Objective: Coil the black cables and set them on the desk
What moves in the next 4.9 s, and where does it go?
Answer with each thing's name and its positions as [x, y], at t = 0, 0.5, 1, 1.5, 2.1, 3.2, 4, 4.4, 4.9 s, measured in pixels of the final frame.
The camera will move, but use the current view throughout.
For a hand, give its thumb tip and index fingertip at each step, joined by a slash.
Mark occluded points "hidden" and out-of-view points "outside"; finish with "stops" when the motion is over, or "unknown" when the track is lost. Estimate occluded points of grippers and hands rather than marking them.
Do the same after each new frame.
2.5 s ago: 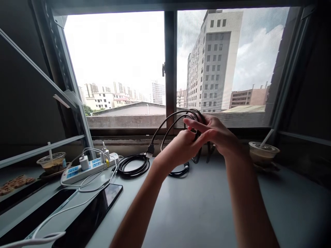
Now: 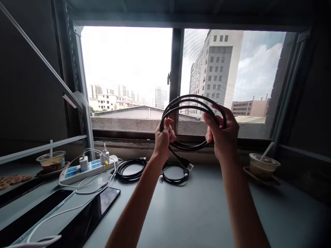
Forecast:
black HDMI cable: [192, 123] [187, 132] [193, 136] [187, 141] [183, 149] [183, 138] [175, 135] [173, 133] [178, 136]
left hand: [170, 119]/[173, 123] [169, 120]/[173, 123] [182, 122]/[179, 127] [184, 119]/[170, 136] [186, 126]/[177, 141] [163, 115]/[162, 132] [160, 115]/[157, 127] [162, 115]/[158, 127] [174, 118]/[168, 131]
right hand: [203, 116]/[211, 109] [197, 120]/[199, 105] [206, 116]/[204, 111] [195, 121]/[195, 114] [186, 132]/[191, 132] [194, 119]/[197, 132] [189, 123]/[190, 118] [185, 128]/[188, 123] [191, 128]/[191, 128]

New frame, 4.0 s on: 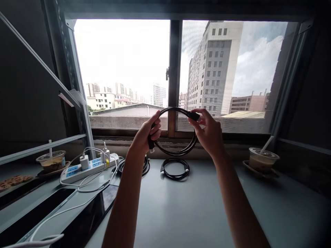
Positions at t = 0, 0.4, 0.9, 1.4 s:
black HDMI cable: [175, 132] [174, 129] [179, 132] [184, 131]
left hand: [160, 111]/[157, 124] [162, 111]/[158, 124] [174, 114]/[169, 127] [181, 130]/[176, 138]
right hand: [189, 119]/[190, 113] [186, 124]/[188, 119] [191, 124]/[191, 124] [197, 125]/[197, 122]

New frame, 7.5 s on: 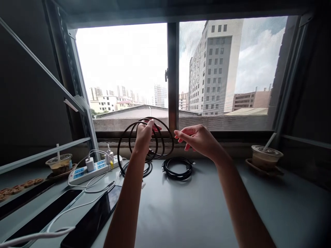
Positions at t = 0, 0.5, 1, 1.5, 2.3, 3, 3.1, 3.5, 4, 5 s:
black HDMI cable: [145, 141] [162, 132] [182, 139] [184, 136] [183, 130] [193, 157] [194, 155] [191, 132] [188, 131] [197, 122]
left hand: [154, 120]/[157, 125] [162, 114]/[166, 119] [137, 107]/[141, 122] [154, 105]/[153, 132] [143, 105]/[155, 133] [187, 122]/[179, 132] [188, 128]/[179, 121] [172, 122]/[173, 136] [173, 120]/[169, 135] [185, 132]/[187, 146]
right hand: [173, 134]/[177, 141] [180, 128]/[177, 127] [246, 107]/[257, 104] [205, 120]/[202, 113] [199, 116]/[194, 112] [189, 135]/[185, 131] [188, 133]/[185, 127] [199, 115]/[198, 108] [192, 119]/[203, 132] [202, 112]/[205, 124]

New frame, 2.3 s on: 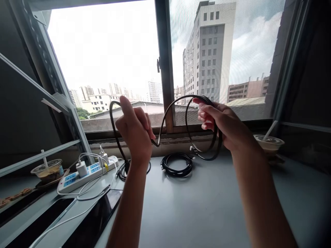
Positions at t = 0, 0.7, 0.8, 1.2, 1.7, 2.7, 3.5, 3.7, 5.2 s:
black HDMI cable: [181, 124] [193, 155] [194, 152] [190, 126] [186, 125] [197, 114] [194, 132] [200, 117] [185, 131]
left hand: [127, 95]/[147, 131] [185, 114]/[176, 127] [187, 122]/[176, 114] [168, 117]/[170, 132] [168, 113]/[164, 131] [183, 127]/[186, 142] [199, 143]/[209, 170] [194, 129]/[205, 136] [177, 115]/[172, 108]
right hand: [198, 107]/[192, 103] [187, 130]/[182, 126] [187, 127]/[183, 121] [199, 106]/[197, 97] [190, 110]/[204, 125] [203, 100]/[207, 116] [196, 115]/[188, 101] [210, 100]/[209, 84] [192, 110]/[189, 106]

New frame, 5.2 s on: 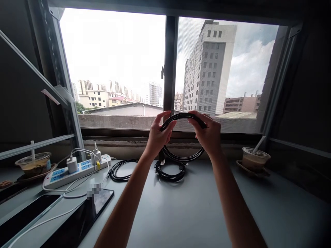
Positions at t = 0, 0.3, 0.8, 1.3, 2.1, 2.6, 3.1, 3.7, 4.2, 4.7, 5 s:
black HDMI cable: [183, 137] [180, 138] [176, 137] [180, 137] [174, 135] [175, 138] [177, 136] [175, 135] [175, 135] [180, 135] [173, 145]
left hand: [177, 121]/[173, 114] [174, 120]/[174, 120] [166, 117]/[166, 114] [168, 117]/[167, 122] [158, 116]/[162, 123] [160, 117]/[164, 124] [161, 115]/[164, 123] [159, 112]/[161, 124] [168, 119]/[152, 133] [171, 138]/[168, 147] [163, 142]/[162, 149]
right hand: [191, 118]/[188, 114] [185, 120]/[187, 117] [184, 123]/[189, 132] [185, 123]/[186, 132] [179, 124]/[178, 117] [182, 121]/[184, 113] [181, 122]/[183, 116] [181, 121]/[181, 112] [182, 118]/[183, 113] [189, 121]/[191, 117] [183, 138]/[184, 133]

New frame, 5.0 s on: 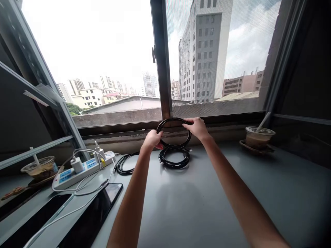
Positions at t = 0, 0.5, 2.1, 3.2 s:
black HDMI cable: [174, 134] [176, 153] [173, 153] [173, 152]
right hand: [183, 125]/[184, 120] [181, 144]/[182, 143] unknown

